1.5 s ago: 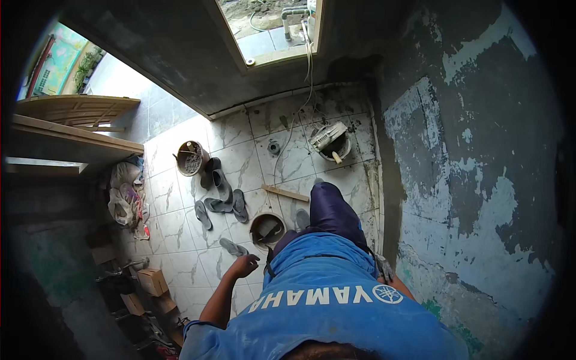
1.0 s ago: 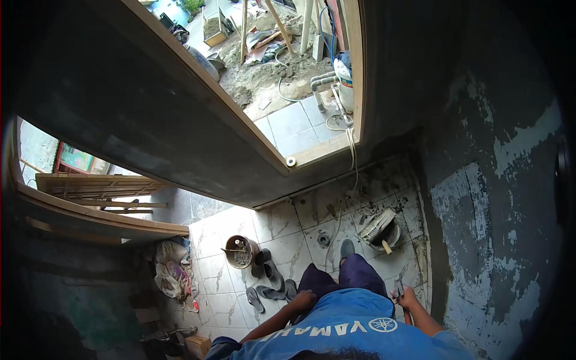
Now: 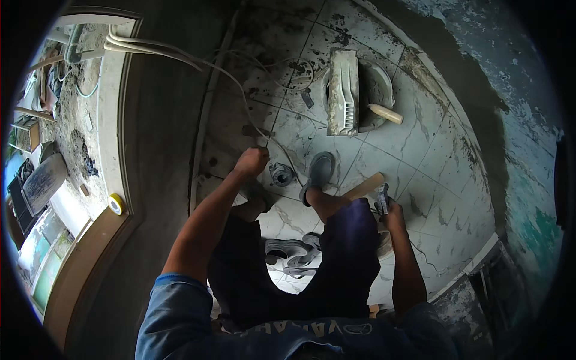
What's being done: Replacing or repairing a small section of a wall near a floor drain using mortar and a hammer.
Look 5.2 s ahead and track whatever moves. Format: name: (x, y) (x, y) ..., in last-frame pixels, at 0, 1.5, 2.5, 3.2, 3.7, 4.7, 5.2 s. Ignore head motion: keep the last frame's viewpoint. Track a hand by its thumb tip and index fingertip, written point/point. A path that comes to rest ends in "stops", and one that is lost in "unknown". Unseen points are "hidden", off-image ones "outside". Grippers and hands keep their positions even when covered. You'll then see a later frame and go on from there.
claw hammer with orange handle: (384, 205) (268, 153) (232, 123) (223, 105) (220, 105) (220, 105) (225, 103)
steel nail: hidden (230, 140) hidden (212, 71) (210, 70) (209, 70) (213, 67)
left hand: (268, 157)/(265, 157) (240, 143)/(240, 141) (213, 72)/(217, 69) (213, 70)/(216, 67) (210, 69)/(213, 65) (208, 68)/(212, 65) (214, 67)/(218, 64)
right hand: (377, 204)/(381, 204) (246, 145)/(250, 144) (227, 103)/(228, 107) (231, 83)/(230, 87) (228, 80)/(226, 83) (225, 81)/(226, 83) (234, 80)/(233, 83)

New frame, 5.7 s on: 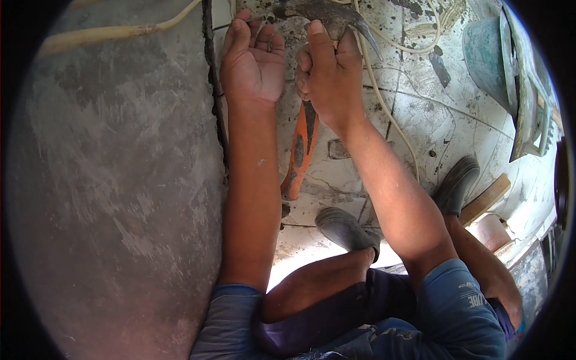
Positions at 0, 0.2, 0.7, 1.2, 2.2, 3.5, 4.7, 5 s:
claw hammer with orange handle: (311, 101) (305, 99) (306, 97) (308, 90) (323, 87) (328, 80) (316, 87) (321, 82)
steel nail: (238, 23) (237, 20) (237, 19) (237, 18) (236, 18) (235, 11) (235, 12) (247, 12)
right hand: (313, 26)/(317, 43) (309, 22)/(310, 39) (309, 21)/(306, 36) (309, 14)/(310, 30) (309, 9)/(303, 18) (319, 4)/(322, 18) (300, 15)/(298, 26) (316, 6)/(326, 24)

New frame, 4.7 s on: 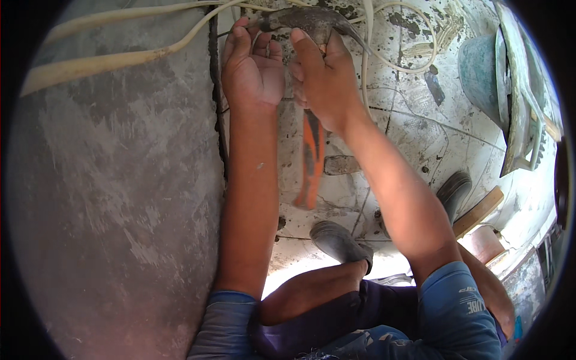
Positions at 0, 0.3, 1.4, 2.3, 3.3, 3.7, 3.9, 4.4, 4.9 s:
claw hammer with orange handle: (314, 108) (319, 103) (320, 96) (323, 95) (324, 97) (308, 97) (310, 100) (309, 104) (359, 137)
steel nail: (239, 30) (251, 30) (239, 29) (241, 29) (244, 25) (239, 25) (241, 25) (254, 24) (274, 41)
left hand: (237, 28)/(242, 21) (253, 30)/(259, 26) (239, 26)/(242, 19) (240, 28)/(242, 22) (245, 24)/(250, 21) (241, 23)/(244, 18) (240, 24)/(242, 18) (253, 24)/(258, 19) (269, 36)/(275, 34)
right hand: (301, 38)/(299, 47) (317, 29)/(326, 47) (305, 16)/(309, 29) (298, 26)/(297, 36) (313, 21)/(320, 34) (306, 25)/(313, 37) (305, 29)/(308, 36) (304, 35)/(299, 33) (341, 77)/(345, 81)

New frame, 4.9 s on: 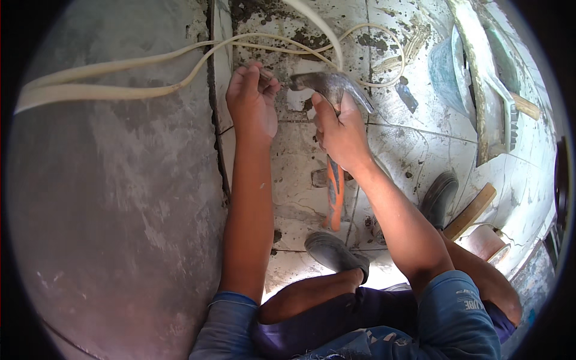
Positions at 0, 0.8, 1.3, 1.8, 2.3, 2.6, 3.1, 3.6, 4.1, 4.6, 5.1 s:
claw hammer with orange handle: (335, 148) (343, 230) (318, 241) (306, 242) (295, 246) (296, 242) (310, 242) (331, 227) (289, 198) (305, 193) (333, 204)
steel nail: (259, 73) (257, 195) (245, 177) (245, 175) (241, 177) (247, 177) (261, 178) (285, 222) (301, 247) hidden hidden
left hand: (255, 69)/(260, 67) (256, 194)/(259, 190) (245, 179)/(247, 169) (245, 177)/(245, 166) (242, 177)/(243, 165) (247, 180)/(248, 170) (259, 178)/(265, 170) (288, 222)/(286, 216) (287, 245)/(286, 240) (268, 282)/(268, 277) (298, 257)/(294, 256)
right hand: (315, 98)/(320, 101) (306, 179)/(310, 174) (296, 187)/(296, 186) (291, 186)/(293, 190) (280, 188)/(288, 192) (290, 185)/(291, 193) (304, 185)/(309, 191) (311, 175)/(314, 176) (290, 190)/(291, 175) (310, 186)/(304, 169) (307, 193)/(302, 173)

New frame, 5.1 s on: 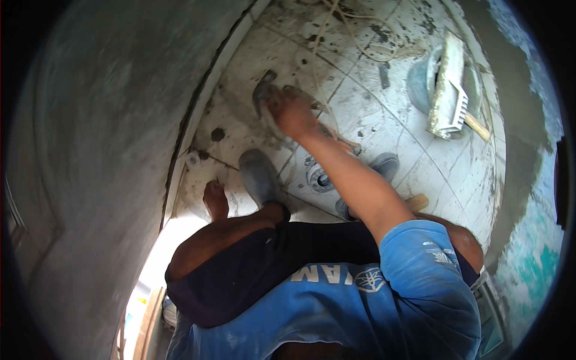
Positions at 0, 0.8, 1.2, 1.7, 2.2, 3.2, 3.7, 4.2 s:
claw hammer with orange handle: (292, 117) (302, 137) (300, 133) stops
small metal scraper: (301, 96) (301, 96) (292, 100) outside outside outside (263, 9) (233, 23)
left hand: (220, 185)/(217, 182) (233, 193)/(226, 188) (192, 177)/(183, 167) unknown
right hand: (270, 106)/(275, 89) (271, 136)/(271, 122) (290, 105)/(301, 90) outside outside outside (264, 11)/(268, 11) (231, 31)/(241, 22)

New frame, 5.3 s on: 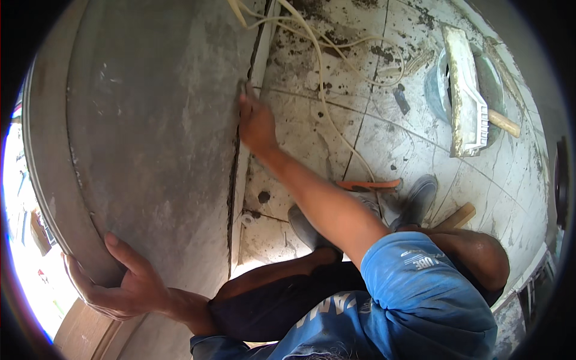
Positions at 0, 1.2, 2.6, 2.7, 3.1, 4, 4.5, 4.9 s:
small metal scraper: (245, 90) (238, 172) (238, 235) (249, 256) (243, 179) (235, 240) (234, 245) (237, 229)
left hand: (99, 234)/(71, 255) (98, 231)/(71, 253) (108, 212)/(69, 240) (115, 230)/(78, 249) (238, 298)/(232, 294) (264, 248)/(265, 242) (263, 253)/(264, 249) (259, 258)/(259, 254)
right hand: (240, 101)/(246, 90) (241, 182)/(237, 165) (244, 243)/(236, 231) (248, 256)/(241, 246) (253, 182)/(248, 173) (239, 240)/(239, 233) (237, 247)/(237, 240) (245, 232)/(248, 225)

